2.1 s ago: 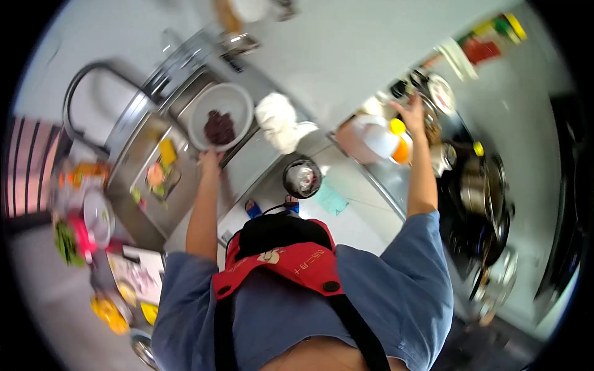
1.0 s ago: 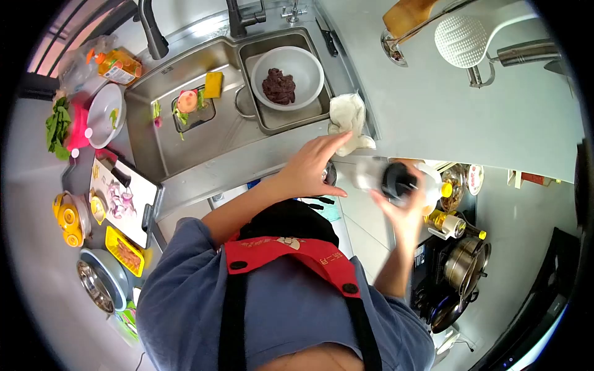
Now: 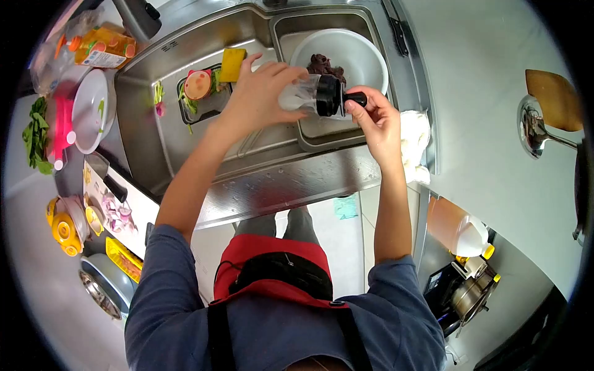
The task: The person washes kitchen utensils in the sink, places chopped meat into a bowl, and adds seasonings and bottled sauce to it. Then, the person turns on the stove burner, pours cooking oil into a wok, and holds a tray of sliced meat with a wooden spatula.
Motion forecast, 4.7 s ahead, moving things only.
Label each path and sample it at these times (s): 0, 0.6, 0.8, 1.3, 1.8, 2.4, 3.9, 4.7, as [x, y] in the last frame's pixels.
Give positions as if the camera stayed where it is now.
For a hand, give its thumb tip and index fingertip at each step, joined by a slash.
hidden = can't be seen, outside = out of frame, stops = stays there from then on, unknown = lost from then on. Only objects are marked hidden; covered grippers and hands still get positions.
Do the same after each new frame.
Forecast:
clear seasoning jar with black rim: [304, 95] [272, 88] [269, 89] [276, 89] [362, 166] [486, 319] [318, 160] [258, 126]
black jar lid with attached spoon: [351, 98] [384, 89] [386, 90] [389, 99] [416, 201] [493, 334] [391, 171] [393, 105]
left hand: [298, 112]/[305, 73] [276, 107]/[266, 74] [273, 108]/[263, 74] [277, 108]/[268, 74] [358, 186]/[373, 148] [464, 317]/[489, 298] [307, 186]/[315, 127] [261, 150]/[248, 112]
right hand: [347, 107]/[349, 95] [387, 89]/[388, 88] [390, 90]/[390, 90] [390, 101]/[397, 98] [404, 213]/[422, 196] [476, 331]/[505, 317] [391, 171]/[393, 156] [393, 104]/[397, 103]

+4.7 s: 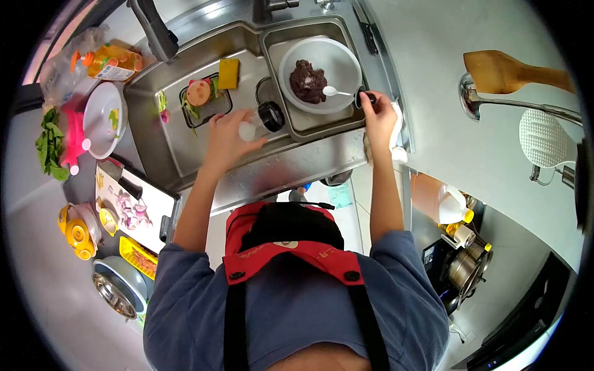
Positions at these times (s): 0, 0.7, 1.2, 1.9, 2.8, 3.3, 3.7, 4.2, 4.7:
clear seasoning jar with black rim: [259, 122] [296, 120] [276, 112] [298, 112] [468, 171] [443, 142] [467, 181] stops
black jar lid with attached spoon: [361, 97] [329, 123] [345, 116] [322, 115] [475, 172] [450, 142] [476, 183] stops
wooden spatula: [444, 314] [444, 314] [444, 314] [444, 314] [444, 314] [444, 314] [444, 314] [444, 314] [437, 327]
left hand: [263, 141]/[251, 112] [292, 138]/[292, 106] [279, 132]/[271, 99] [321, 142]/[321, 109] [471, 249]/[488, 240] [496, 253]/[510, 247] unknown
right hand: [361, 97]/[366, 96] [326, 132]/[330, 122] [350, 118]/[351, 112] [352, 140]/[363, 130] [485, 212]/[501, 212] [463, 180]/[483, 176] [484, 249]/[494, 245] [442, 318]/[446, 325] [438, 330]/[444, 329]

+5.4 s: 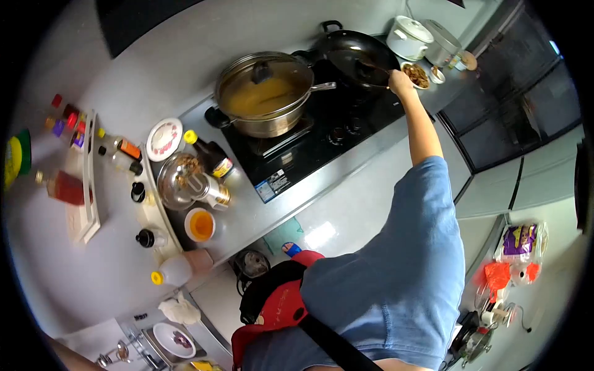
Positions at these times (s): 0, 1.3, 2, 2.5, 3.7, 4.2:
green sauce bottle with yellow cap: hidden outside [179, 348] [171, 343] [172, 337] [172, 338]
right hand: [392, 79]/[393, 78] outside [171, 362]/[180, 357] [168, 359]/[173, 351] [169, 353]/[173, 344] [169, 354]/[173, 345]

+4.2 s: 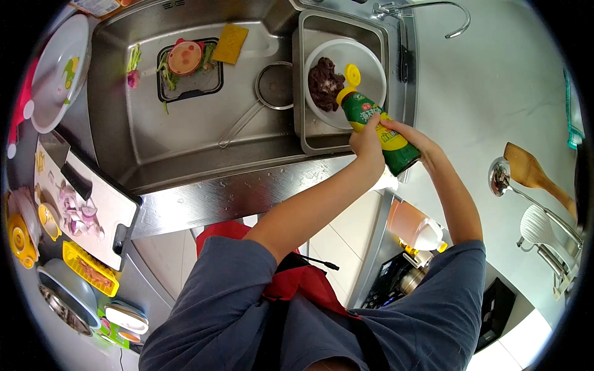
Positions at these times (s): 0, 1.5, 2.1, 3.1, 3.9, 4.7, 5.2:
left hand: [376, 113]/[369, 116] [368, 110]/[366, 116] [371, 110]/[366, 115] [376, 112]/[370, 114] [372, 108]/[368, 112] [371, 101]/[372, 107] [372, 116]/[371, 118]
right hand: [385, 121]/[378, 131] [376, 115]/[371, 126] [378, 114]/[372, 124] [381, 120]/[375, 130] [378, 113]/[375, 125] [380, 107]/[372, 123] [378, 121]/[371, 130]

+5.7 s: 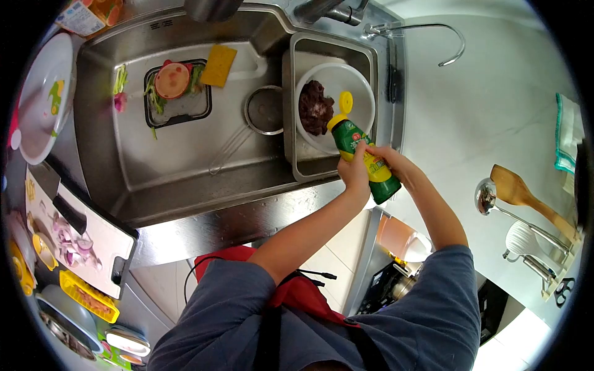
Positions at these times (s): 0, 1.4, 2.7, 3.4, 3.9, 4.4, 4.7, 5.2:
green sauce bottle with yellow cap: [364, 159] [493, 318] [503, 225] [495, 251] [495, 256] [500, 252] [493, 252] [493, 252]
wooden spatula: hidden [382, 323] [382, 323] [382, 323] [387, 325] [384, 330] [380, 335] [383, 323]
black stove knob: hidden [414, 351] [368, 316] [365, 311] stops
left hand: [363, 142]/[359, 144] [496, 322]/[505, 319] [512, 230]/[520, 226] [502, 258]/[514, 249] [503, 262]/[512, 256] [509, 254]/[517, 256] [485, 314]/[495, 317] [374, 306]/[380, 304]
right hand: [368, 146]/[361, 156] [421, 328]/[427, 327] [368, 310]/[367, 313] [383, 328]/[384, 333] [390, 336]/[388, 336] [391, 333]/[390, 332] [385, 341]/[385, 339] [380, 331]/[382, 329]

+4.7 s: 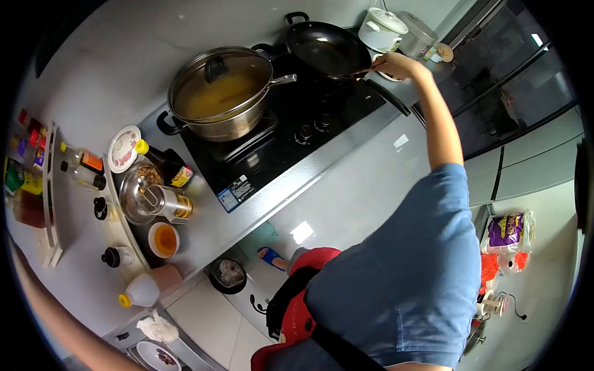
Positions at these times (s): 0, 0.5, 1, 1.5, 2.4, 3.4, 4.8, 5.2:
wooden spatula: [366, 70] [343, 60] [383, 60] [375, 55] [383, 55] [383, 47] [366, 50] [360, 59]
right hand: [374, 67]/[370, 65] [357, 72]/[352, 65] [408, 67]/[408, 62] [405, 63]/[402, 59] [403, 65]/[401, 60] [399, 51]/[393, 47] [363, 75]/[354, 77] [371, 50]/[363, 48]

